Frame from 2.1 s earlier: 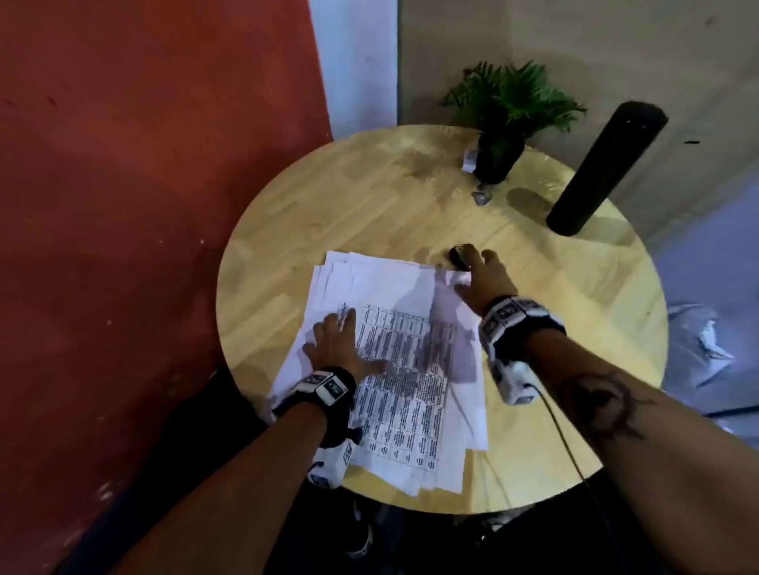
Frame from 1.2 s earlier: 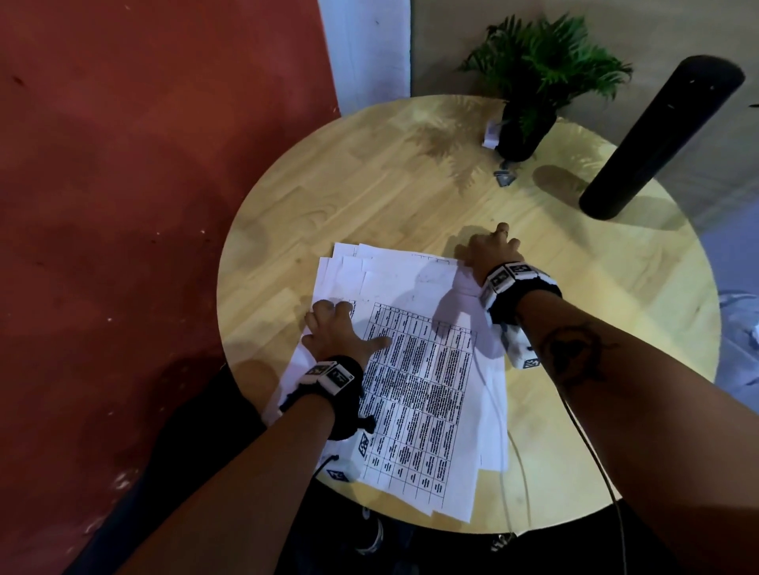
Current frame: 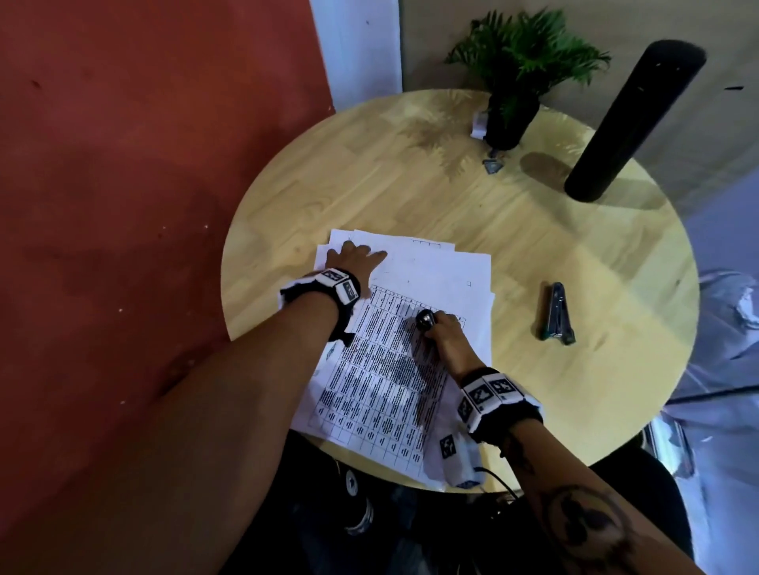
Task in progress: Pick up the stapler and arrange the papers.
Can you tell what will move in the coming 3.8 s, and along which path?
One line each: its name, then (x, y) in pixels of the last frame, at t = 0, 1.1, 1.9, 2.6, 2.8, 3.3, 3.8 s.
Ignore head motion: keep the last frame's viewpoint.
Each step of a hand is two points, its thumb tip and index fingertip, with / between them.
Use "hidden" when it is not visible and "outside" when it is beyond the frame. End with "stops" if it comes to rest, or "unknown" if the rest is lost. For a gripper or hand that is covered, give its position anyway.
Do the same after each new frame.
small black stapler: (427, 321) (454, 318) (517, 260) hidden hidden hidden hidden
set of printed sheets: (391, 353) (388, 354) (420, 332) hidden hidden hidden hidden
left hand: (368, 291)/(380, 248) (333, 293)/(322, 290) (383, 240)/(368, 218) unknown
right hand: (425, 331)/(426, 333) (440, 314)/(444, 331) (494, 263)/(498, 271) unknown

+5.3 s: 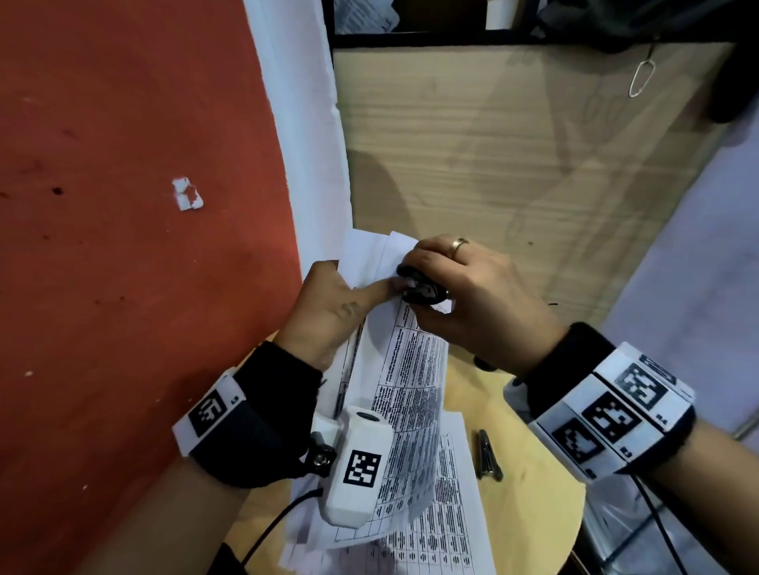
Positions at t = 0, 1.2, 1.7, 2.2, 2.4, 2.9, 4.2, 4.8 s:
small black stapler: (423, 286) (461, 284) (434, 303) (431, 311) (430, 315) (425, 304) (440, 298) (456, 290)
set of printed sheets: (394, 385) (440, 357) (400, 339) (401, 336) (401, 342) (404, 366) (408, 371) (424, 342)
left hand: (412, 277)/(396, 278) (408, 264)/(404, 264) (392, 288)/(376, 302) (401, 295)/(382, 251) (415, 305)/(398, 302) (416, 302)/(415, 296) (421, 296)/(416, 284) (405, 274)/(388, 281)
right hand: (415, 300)/(403, 270) (438, 288)/(442, 270) (426, 323)/(419, 290) (423, 332)/(410, 300) (421, 334)/(410, 302) (419, 315)/(412, 282) (426, 305)/(423, 280) (434, 288)/(444, 271)

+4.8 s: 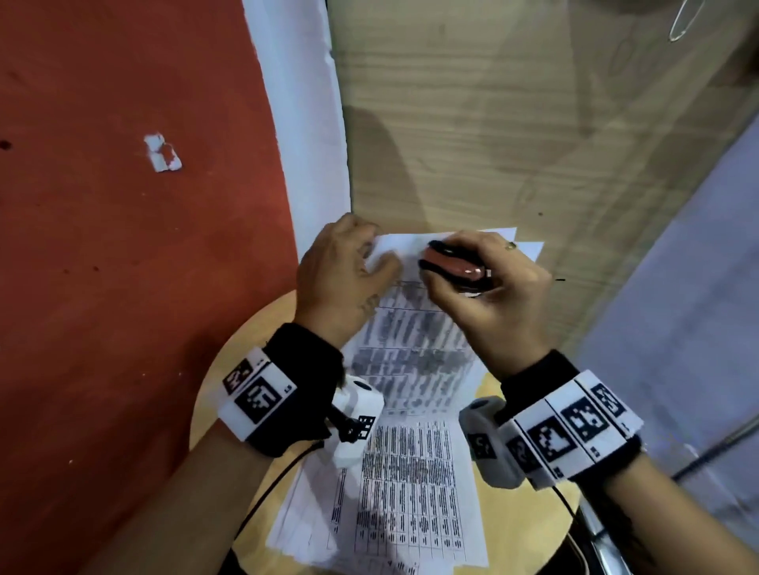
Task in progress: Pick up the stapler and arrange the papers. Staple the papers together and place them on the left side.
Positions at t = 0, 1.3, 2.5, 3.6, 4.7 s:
small black stapler: (457, 267) (460, 295) (429, 461) (429, 461) (461, 319)
set of printed sheets: (415, 330) (370, 298) (261, 403) (250, 431) (250, 431)
set of printed sheets: (403, 484) (403, 484) (403, 484) (398, 471) (399, 357)
left hand: (396, 248)/(379, 255) (336, 297)/(321, 289) (280, 419)/(271, 394) (353, 401)/(335, 406) (353, 352)/(354, 330)
right hand: (431, 264)/(443, 244) (455, 309)/(453, 282) (416, 461)/(428, 452) (415, 461)/(429, 455) (445, 341)/(444, 307)

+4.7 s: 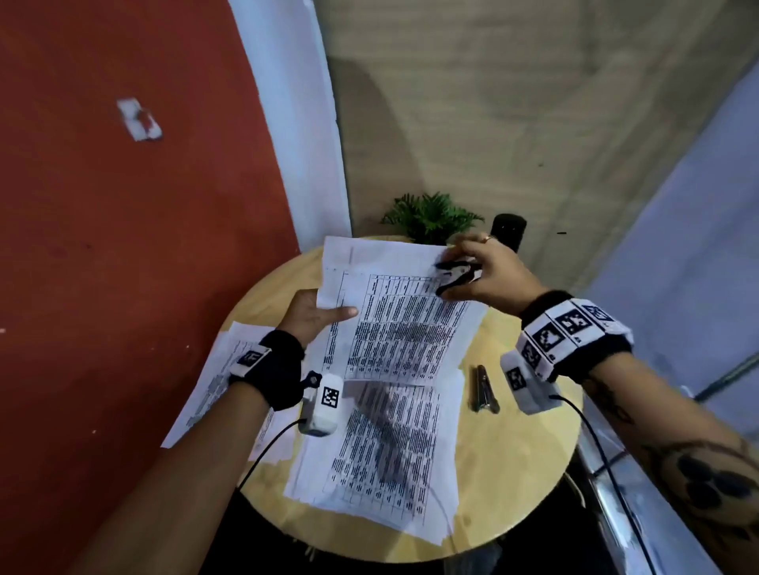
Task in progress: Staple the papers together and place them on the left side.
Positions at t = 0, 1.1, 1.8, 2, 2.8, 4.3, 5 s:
small black stapler: (458, 276) (487, 231) (499, 238) (503, 241) (465, 242) (446, 237) (440, 229)
set of printed sheets: (397, 318) (422, 299) (417, 336) (419, 343) (444, 365) (424, 367) (416, 350)
left hand: (352, 315)/(352, 293) (403, 190)/(391, 183) (433, 221)/(416, 215) (438, 226)/(427, 218) (436, 231)/(421, 232) (425, 241)/(418, 231) (429, 216)/(399, 228)
right hand: (442, 299)/(440, 265) (454, 274)/(449, 222) (471, 286)/(456, 229) (473, 288)/(458, 230) (450, 261)/(449, 203) (426, 248)/(424, 212) (422, 233)/(423, 202)

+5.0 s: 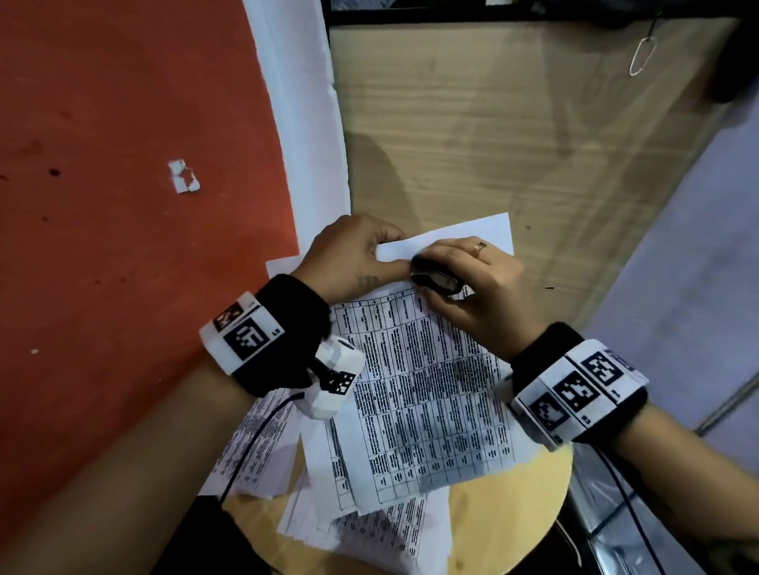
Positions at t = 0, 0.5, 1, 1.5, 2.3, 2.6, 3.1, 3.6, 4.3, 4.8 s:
small black stapler: (436, 275) (429, 283) (432, 302) (428, 296) (421, 282) (423, 283) (420, 285) (431, 271) (464, 256) (445, 307)
set of printed sheets: (415, 373) (399, 363) (377, 357) (379, 360) (392, 383) (394, 389) (397, 398) (410, 386) (398, 353) (368, 348)
left hand: (428, 264)/(404, 273) (420, 267)/(409, 267) (380, 275)/(366, 282) (400, 285)/(402, 282) (418, 276)/(413, 277) (416, 277)/(407, 277) (409, 287)/(408, 284) (424, 265)/(413, 268) (388, 248)/(380, 253) (376, 260)/(363, 262)
right hand: (422, 278)/(423, 254) (419, 288)/(419, 263) (419, 307)/(422, 290) (420, 309)/(417, 279) (416, 288)/(407, 263) (419, 289)/(406, 265) (418, 290)/(409, 269) (417, 275)/(414, 253) (441, 257)/(447, 240) (426, 317)/(436, 297)

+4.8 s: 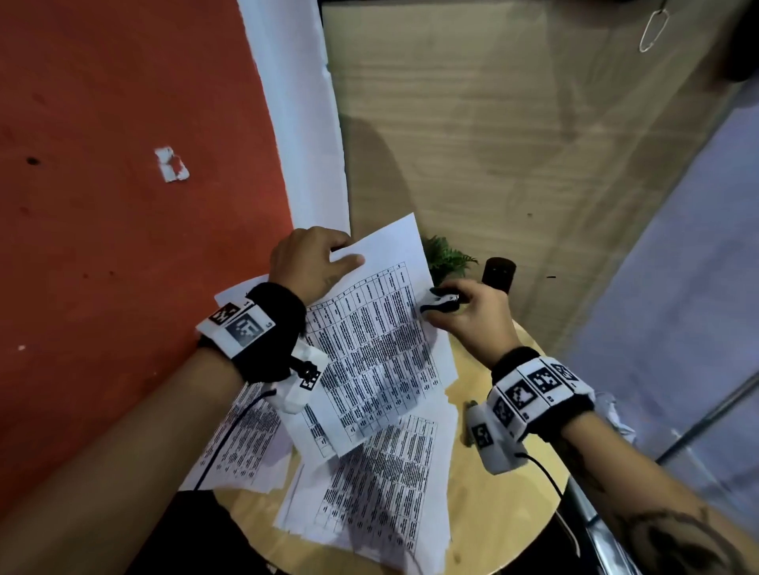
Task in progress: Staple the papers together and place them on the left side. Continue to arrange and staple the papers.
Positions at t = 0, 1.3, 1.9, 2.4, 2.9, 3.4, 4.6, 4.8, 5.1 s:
small black stapler: (442, 300) (417, 315) (423, 456) (422, 455) (421, 453) (421, 454) (437, 329) (434, 319) (441, 304)
set of printed sheets: (362, 344) (338, 318) (239, 413) (251, 420) (239, 416) stops
set of printed sheets: (376, 484) (376, 484) (376, 484) (376, 484) (376, 484) (376, 473) (386, 358) (389, 355) (391, 338)
left hand: (369, 252)/(357, 254) (297, 310)/(285, 294) (207, 392)/(197, 382) (224, 380)/(212, 358) (363, 407)/(346, 395) (364, 433)/(337, 432) (351, 350)/(353, 339) (345, 347)/(345, 337) (352, 327)/(302, 263)
right hand: (423, 311)/(433, 289) (411, 325)/(412, 307) (418, 450)/(419, 455) (419, 448)/(421, 450) (417, 446)/(421, 451) (415, 450)/(420, 453) (424, 345)/(424, 322) (419, 333)/(421, 311) (420, 321)/(425, 297)

